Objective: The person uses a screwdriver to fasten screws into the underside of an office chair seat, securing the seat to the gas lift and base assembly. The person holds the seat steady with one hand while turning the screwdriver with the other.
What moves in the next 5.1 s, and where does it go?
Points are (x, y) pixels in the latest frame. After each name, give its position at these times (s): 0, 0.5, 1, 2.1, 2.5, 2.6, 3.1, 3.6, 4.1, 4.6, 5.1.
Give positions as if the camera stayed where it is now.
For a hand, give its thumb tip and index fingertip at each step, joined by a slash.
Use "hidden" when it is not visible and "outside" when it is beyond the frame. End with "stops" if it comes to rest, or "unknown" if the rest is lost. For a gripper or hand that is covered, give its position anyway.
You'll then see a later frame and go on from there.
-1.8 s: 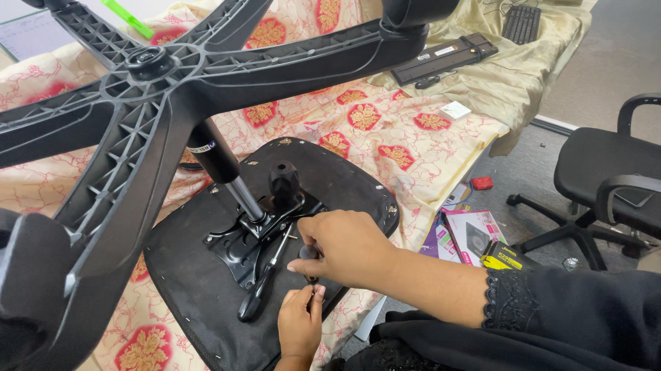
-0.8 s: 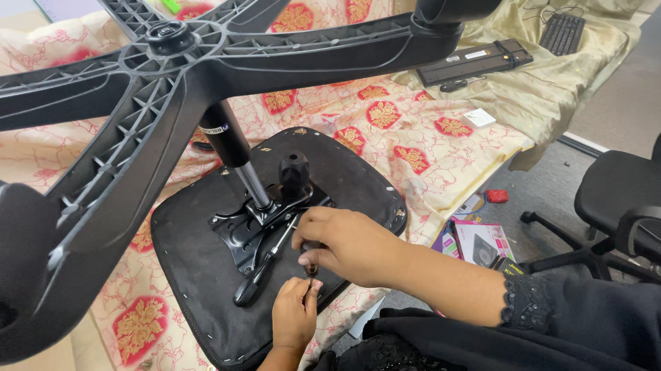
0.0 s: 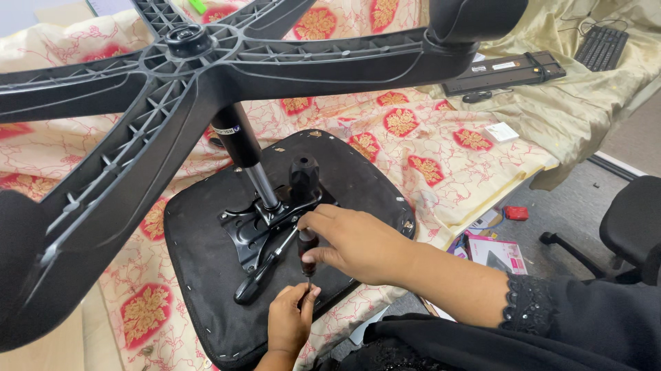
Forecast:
brown-handled screwdriver with silver cap: (308, 256) (308, 264) (309, 264) (309, 262) (301, 260) (303, 254) (296, 264) (298, 269) (298, 270) (300, 262) (298, 262)
left hand: (317, 289)/(313, 288) (322, 293)/(319, 286) (321, 281)/(315, 281) (320, 273)/(303, 257) (308, 269)/(301, 253) (314, 273)/(298, 247) (315, 267)/(303, 246) (316, 278)/(306, 256) (316, 273)/(286, 228) (315, 272)/(299, 257) (309, 275)/(295, 248)
right hand: (309, 257)/(307, 233) (305, 267)/(310, 247) (301, 269)/(295, 244) (296, 277)/(301, 254) (305, 260)/(290, 251) (299, 264)/(295, 250) (304, 266)/(280, 251) (296, 283)/(307, 259) (315, 271)/(293, 266) (296, 282)/(300, 258) (301, 272)/(294, 255)

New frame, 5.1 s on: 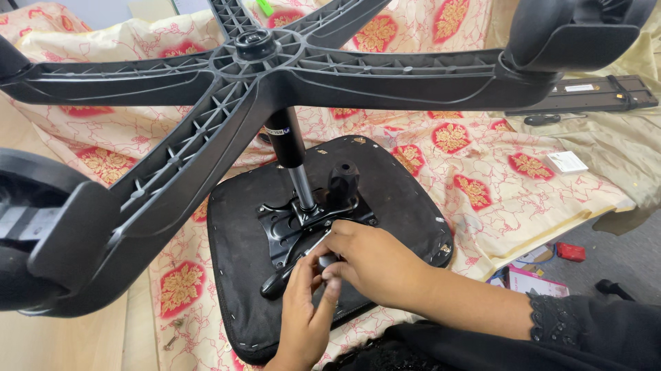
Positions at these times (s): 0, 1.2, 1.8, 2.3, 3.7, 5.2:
brown-handled screwdriver with silver cap: (327, 265) (336, 269) (332, 275) (330, 269) (332, 272) (341, 272)
left hand: (336, 279)/(326, 251) (344, 285)/(332, 259) (342, 290)/(329, 267) (344, 283)/(325, 255) (341, 283)/(327, 262) (344, 287)/(337, 260)
right hand: (329, 275)/(325, 258) (325, 287)/(330, 262) (323, 290)/(336, 266) (336, 273)/(326, 262) (337, 281)/(330, 267) (329, 295)/(340, 258)

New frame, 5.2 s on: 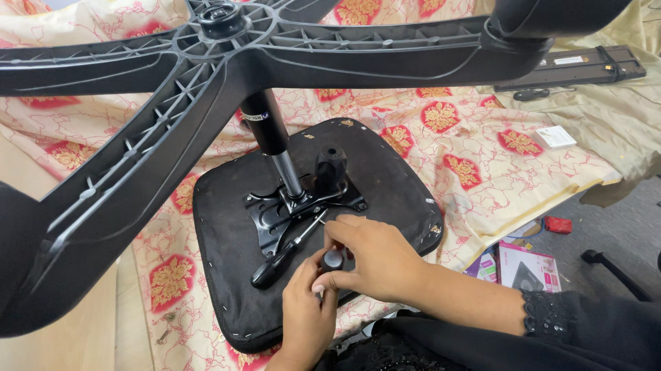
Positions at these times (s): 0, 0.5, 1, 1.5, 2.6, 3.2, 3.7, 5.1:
brown-handled screwdriver with silver cap: (333, 263) (320, 261) (315, 266) (305, 271) (319, 266) (320, 276) (327, 258) (326, 270)
black-handled screwdriver: (277, 264) (277, 264) (277, 264) (280, 281) (413, 165) (428, 171) stops
left hand: (337, 278)/(329, 250) (330, 271)/(320, 252) (328, 278)/(322, 259) (323, 281)/(318, 265) (336, 274)/(330, 258) (327, 281)/(325, 259) (340, 273)/(333, 252) (345, 273)/(334, 248)
right hand: (320, 287)/(330, 249) (331, 265)/(306, 249) (305, 237)/(288, 219) (313, 264)/(304, 253) (431, 193)/(424, 174) (341, 269)/(310, 265) (328, 276)/(333, 248) (339, 271)/(319, 262)

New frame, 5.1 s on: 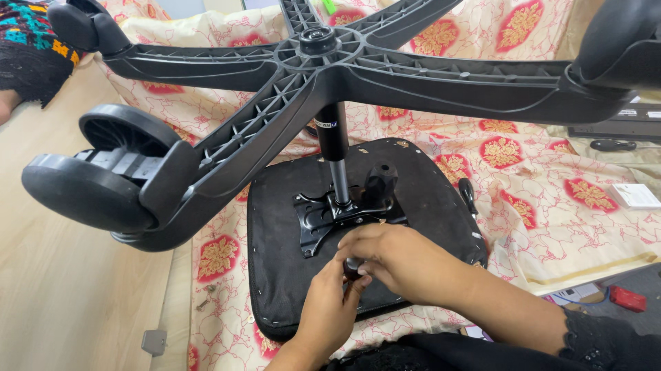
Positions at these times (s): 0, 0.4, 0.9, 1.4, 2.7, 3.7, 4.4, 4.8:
brown-handled screwdriver with silver cap: (352, 269) (358, 258) (348, 266) (349, 268) (362, 260) (365, 263) (364, 266) (369, 260)
left hand: (369, 276)/(364, 251) (361, 271)/(353, 255) (355, 269)/(353, 250) (362, 283)/(357, 258) (369, 279)/(363, 252) (373, 270)/(371, 250) (368, 275)/(364, 259) (380, 274)/(372, 242)
right hand: (364, 271)/(348, 259) (350, 270)/(358, 251) (351, 276)/(342, 260) (338, 280)/(344, 257) (355, 274)/(367, 254) (361, 275)/(373, 255) (362, 279)/(361, 254) (368, 270)/(369, 254)

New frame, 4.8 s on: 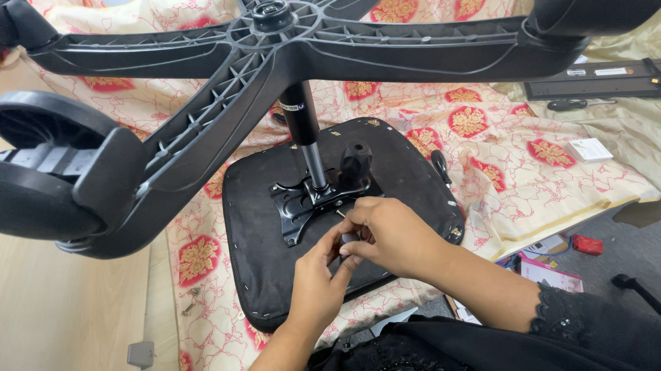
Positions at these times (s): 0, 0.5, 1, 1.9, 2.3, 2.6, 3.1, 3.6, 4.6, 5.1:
brown-handled screwdriver with silver cap: (348, 242) (338, 253) (334, 243) (334, 254) (353, 255) (349, 261) (357, 249) (348, 248) (350, 250) (350, 253)
left hand: (361, 255)/(350, 224) (354, 259)/(352, 238) (347, 254)/(347, 227) (351, 263)/(361, 241) (354, 268)/(354, 253) (355, 271)/(353, 263) (360, 268)/(361, 252) (360, 270)/(356, 260) (355, 267)/(353, 253) (350, 281)/(346, 269)
right hand: (349, 252)/(348, 236) (354, 252)/(332, 244) (333, 257)/(326, 236) (330, 265)/(340, 245) (342, 268)/(348, 241) (361, 264)/(338, 250) (347, 261)/(338, 230) (346, 258)/(353, 239) (342, 264)/(349, 235) (352, 252)/(342, 236)

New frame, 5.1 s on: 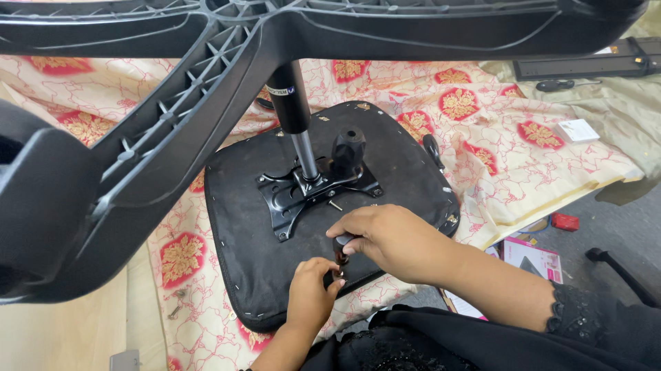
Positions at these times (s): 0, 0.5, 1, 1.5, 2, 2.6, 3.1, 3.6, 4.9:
brown-handled screwdriver with silver cap: (342, 250) (348, 246) (341, 246) (337, 249) (340, 247) (335, 251) (329, 248) (339, 260) (336, 262)
left hand: (342, 278)/(337, 265) (342, 279)/(337, 273) (342, 278)/(336, 270) (341, 274)/(337, 270) (348, 273)/(333, 249) (346, 261)/(329, 240) (335, 258)/(332, 232) (353, 268)/(341, 247) (352, 262)/(352, 245)
right hand: (347, 251)/(336, 234) (340, 240)/(361, 226) (346, 241)/(343, 229) (332, 252)/(328, 235) (331, 251)/(349, 233) (325, 243)/(352, 237) (330, 246)/(324, 238) (328, 269)/(356, 250) (355, 261)/(330, 253)

